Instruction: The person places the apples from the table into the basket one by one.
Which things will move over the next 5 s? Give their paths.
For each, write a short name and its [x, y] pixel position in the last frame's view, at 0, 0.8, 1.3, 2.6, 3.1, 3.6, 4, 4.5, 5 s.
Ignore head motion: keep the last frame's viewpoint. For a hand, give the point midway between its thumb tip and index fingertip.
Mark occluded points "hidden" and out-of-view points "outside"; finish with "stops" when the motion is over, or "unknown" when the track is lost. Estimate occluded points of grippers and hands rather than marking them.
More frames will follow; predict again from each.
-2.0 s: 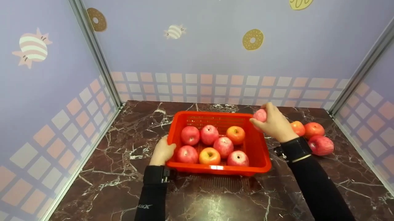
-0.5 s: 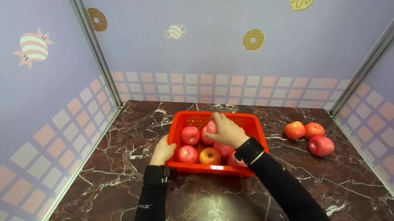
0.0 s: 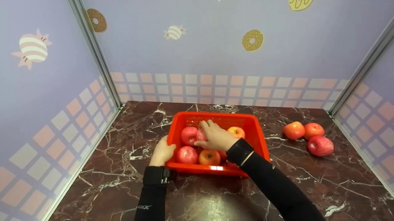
pale pink-red apple: [204, 137] [199, 142] [200, 144] stops
right hand: [196, 133] [192, 138] [193, 141] [201, 134] [211, 128] [227, 121] [247, 119] [267, 122] [290, 123]

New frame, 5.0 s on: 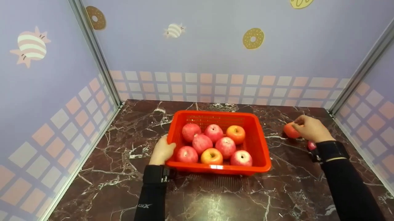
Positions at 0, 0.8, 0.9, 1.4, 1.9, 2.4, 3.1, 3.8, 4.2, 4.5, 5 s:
deep red apple: [313, 145] [313, 145] [313, 145] [320, 145] [320, 145] [320, 146] [319, 143] [303, 132] [290, 125] [279, 122] [255, 119]
right hand: [290, 122] [314, 131] [314, 132] [316, 136] [316, 136] [317, 136] [315, 132] [297, 123] [284, 115] [273, 114] [249, 112]

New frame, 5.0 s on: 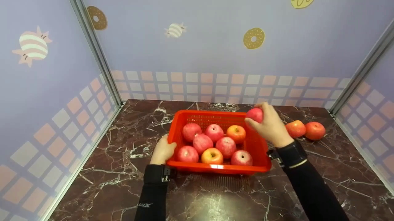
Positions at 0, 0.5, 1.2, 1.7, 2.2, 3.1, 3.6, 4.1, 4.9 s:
deep red apple: [255, 118] [233, 121] [201, 128] [188, 133] [185, 135] stops
right hand: [249, 112] [225, 116] [193, 123] [180, 130] [178, 131] [178, 130] [179, 129] [185, 126] [203, 122]

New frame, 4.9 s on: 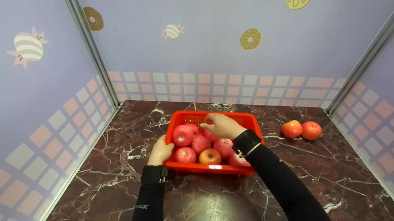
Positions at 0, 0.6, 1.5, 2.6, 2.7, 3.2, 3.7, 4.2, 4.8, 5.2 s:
orange-yellow apple: [292, 129] [292, 129] [292, 129] [291, 132] [291, 133] [290, 135] [288, 136] [283, 130] [275, 124] [254, 128]
right hand: [201, 122] [226, 112] [268, 108] [288, 124] [288, 125] [286, 129] [282, 128] [277, 121] [269, 115] [247, 119]

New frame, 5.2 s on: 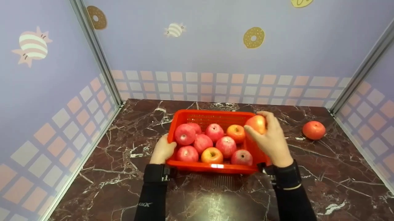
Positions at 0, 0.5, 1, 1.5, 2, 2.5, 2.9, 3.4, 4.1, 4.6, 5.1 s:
orange-yellow apple: [257, 127] [229, 134] [211, 145] [206, 146] [203, 147] stops
right hand: [249, 118] [220, 127] [201, 139] [198, 141] [196, 144] [194, 142] [193, 143] [194, 142] [199, 139] [210, 132] [229, 122]

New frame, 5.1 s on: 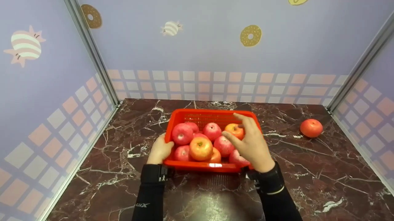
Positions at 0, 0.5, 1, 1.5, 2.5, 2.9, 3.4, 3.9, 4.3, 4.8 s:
right hand: [226, 121] [248, 113] [272, 109] [288, 104] [305, 114] [303, 120] [302, 122] [302, 124] stops

